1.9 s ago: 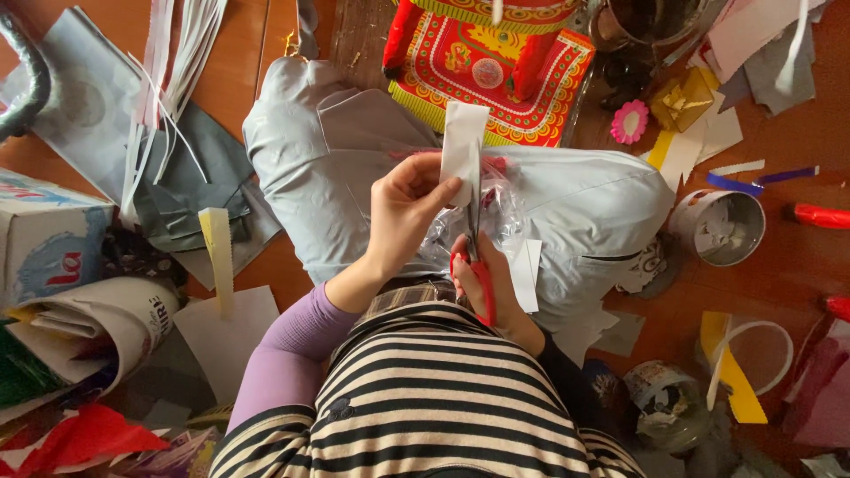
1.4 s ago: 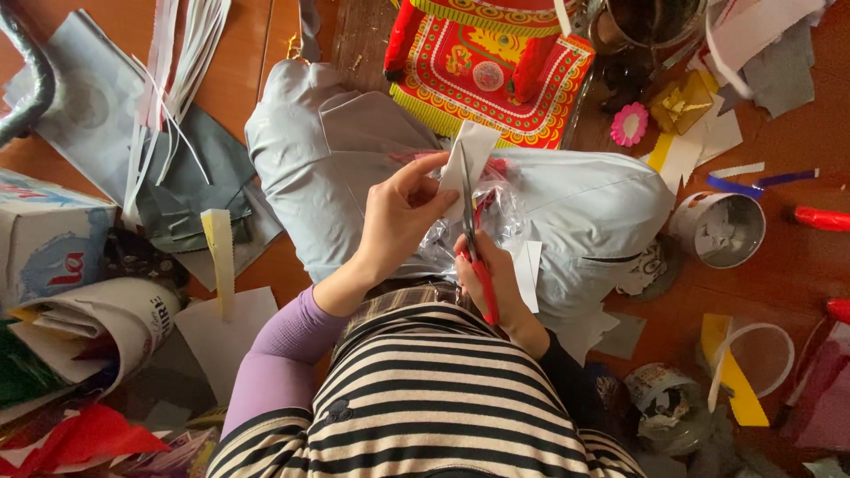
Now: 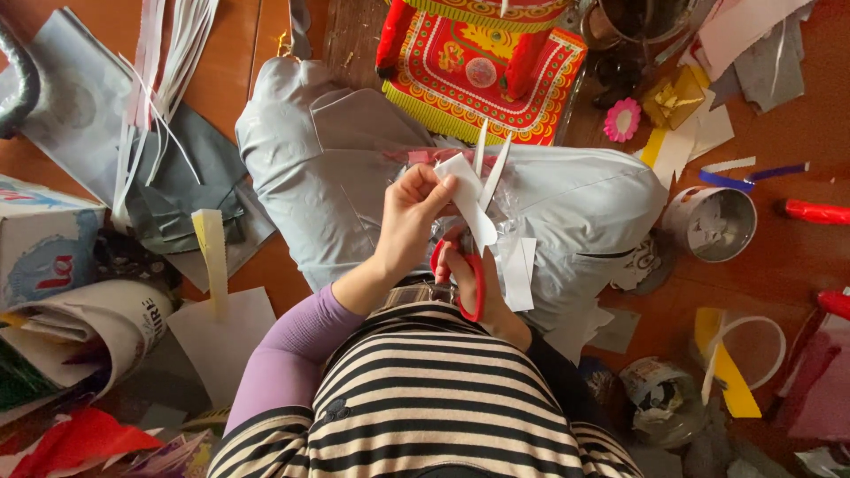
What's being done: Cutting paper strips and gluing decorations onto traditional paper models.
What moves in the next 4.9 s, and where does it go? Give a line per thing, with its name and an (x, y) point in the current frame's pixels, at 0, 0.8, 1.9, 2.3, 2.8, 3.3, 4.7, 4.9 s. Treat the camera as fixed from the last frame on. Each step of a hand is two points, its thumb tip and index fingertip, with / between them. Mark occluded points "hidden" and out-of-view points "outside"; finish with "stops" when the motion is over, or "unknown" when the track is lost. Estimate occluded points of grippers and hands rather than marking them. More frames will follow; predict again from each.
red-handled scissors: (470, 228) (460, 238) (492, 267) (505, 272) (507, 291) (517, 280) (538, 235) (533, 224)
folded white paper piece: (467, 197) (451, 198) (490, 268) (452, 247) (450, 264) (460, 260) (469, 257) (476, 250)
left hand: (449, 179)/(448, 187) (447, 175)/(442, 177) (479, 234)/(475, 243) (463, 222)/(467, 223) (475, 246)/(477, 244) (477, 264)/(478, 262) (493, 235)/(493, 232) (496, 232)/(498, 230)
right hand: (445, 248)/(444, 242) (440, 263)/(440, 256) (484, 295)/(474, 282) (495, 297)/(495, 285) (502, 307)/(506, 300) (514, 303)/(512, 297) (495, 260)/(518, 234) (492, 250)/(514, 227)

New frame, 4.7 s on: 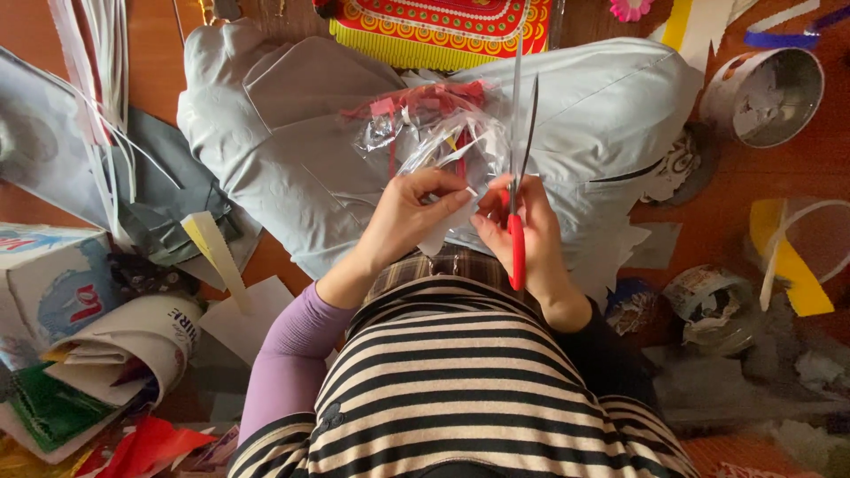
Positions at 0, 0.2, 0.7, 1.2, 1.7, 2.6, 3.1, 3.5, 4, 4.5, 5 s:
red-handled scissors: (515, 186) (508, 174) (527, 163) (524, 163) (489, 235) (484, 226) stops
folded white paper piece: (444, 226) (449, 217) (472, 194) (475, 189) (452, 195) (453, 206) (450, 212) (453, 216) (452, 207) stops
left hand: (465, 197)/(466, 192) (466, 194)/(470, 189) (466, 213)/(475, 187) (469, 198)/(469, 183) (448, 179)/(453, 184) (456, 187)/(459, 192) (454, 189)/(455, 194) (460, 195)/(458, 199) (458, 195)/(457, 199) (462, 194)/(461, 199) (455, 189)/(456, 193)
right hand: (473, 224)/(492, 190) (468, 213)/(486, 183) (482, 198)/(502, 172) (477, 198)/(499, 171) (476, 260)/(480, 235) (478, 247)/(479, 240) (477, 253)/(479, 237) (481, 249)/(482, 241) (484, 252)/(482, 239) (481, 248)/(480, 237) (476, 248)/(477, 234)

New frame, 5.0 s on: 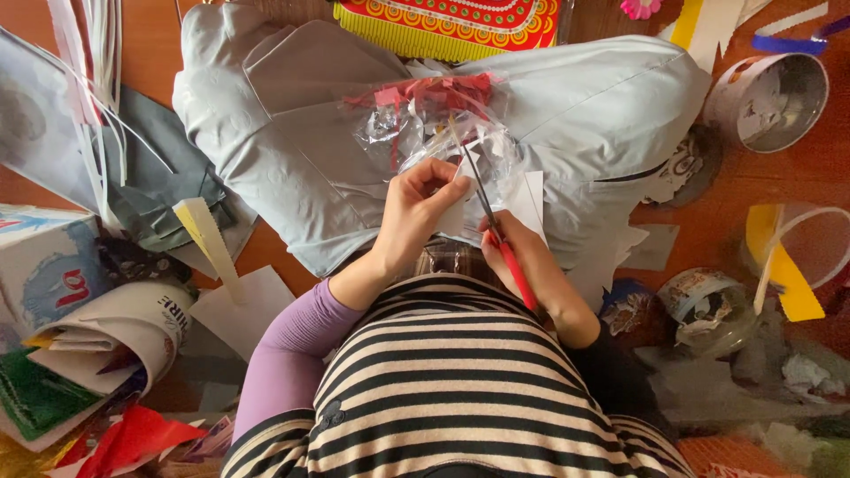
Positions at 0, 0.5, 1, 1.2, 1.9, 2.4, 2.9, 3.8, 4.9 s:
folded white paper piece: (460, 199) (462, 205) (470, 196) (469, 192) (470, 186) (470, 186) (468, 181) (473, 188) (462, 151)
left hand: (464, 181)/(464, 185) (469, 187)/(467, 193) (471, 194)/(466, 194) (470, 187)/(469, 191) (470, 185)/(470, 188) (469, 184)/(469, 188) (467, 180)/(466, 183) (463, 206)/(454, 204) (461, 180)/(458, 179)

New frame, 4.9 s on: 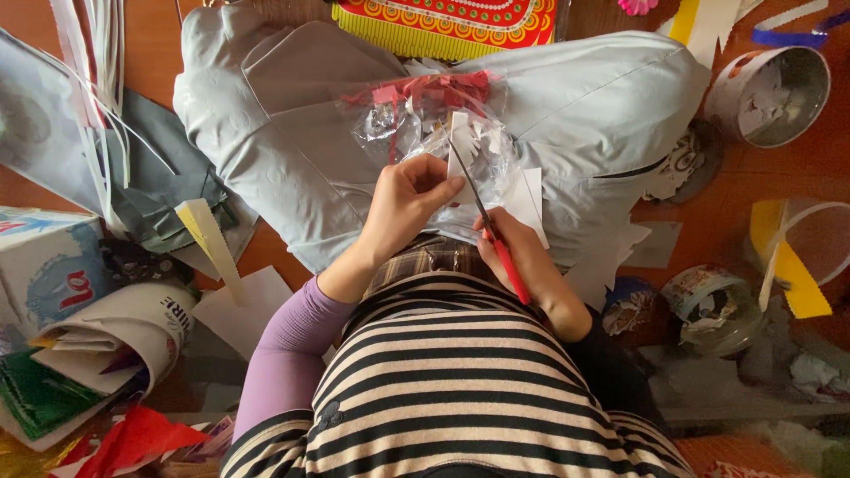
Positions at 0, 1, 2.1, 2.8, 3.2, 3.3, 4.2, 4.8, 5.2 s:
folded white paper piece: (460, 153) (464, 151) (477, 153) (468, 143) (466, 142) (466, 143) (473, 144) (469, 138) (465, 139)

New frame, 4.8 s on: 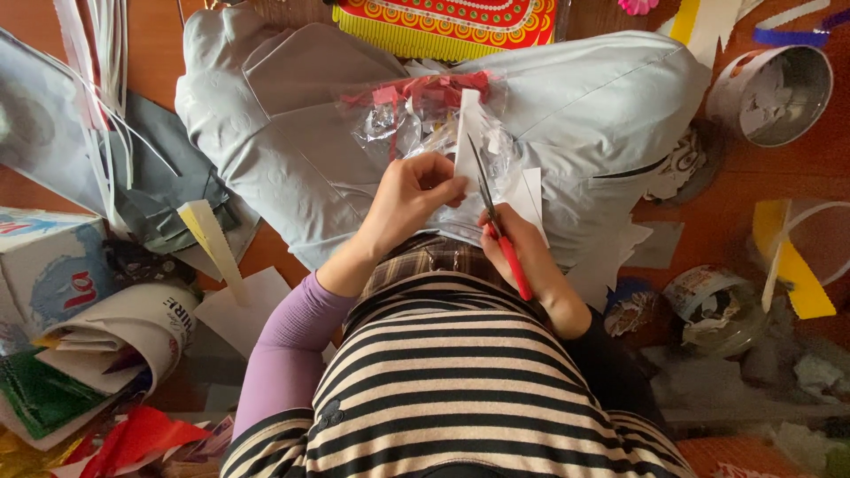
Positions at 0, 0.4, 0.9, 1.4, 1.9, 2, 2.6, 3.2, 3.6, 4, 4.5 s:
red-handled scissors: (491, 214) (489, 213) (488, 212) (488, 213) (490, 213) (490, 213) (488, 214) (487, 213) (484, 215) (485, 220) (493, 234)

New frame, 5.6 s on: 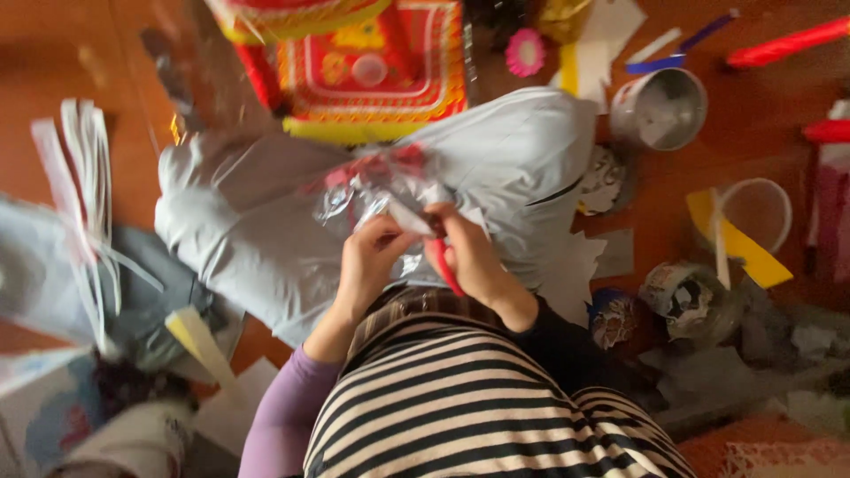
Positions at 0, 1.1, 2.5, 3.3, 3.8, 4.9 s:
red-handled scissors: (436, 242) (475, 201) (472, 182) (419, 216) (430, 205) (445, 237)
folded white paper piece: (408, 218) (462, 202) (443, 194) (377, 150) (402, 165) (413, 195)
left hand: (411, 235)/(405, 237) (419, 249)/(411, 242) (433, 208)/(433, 195) (358, 155)/(366, 156) (386, 171)/(392, 173) (397, 197)/(400, 207)
right hand: (433, 236)/(431, 214) (453, 219)/(464, 198) (443, 216)/(453, 165) (405, 242)/(407, 222) (415, 224)/(417, 216) (441, 261)/(439, 249)

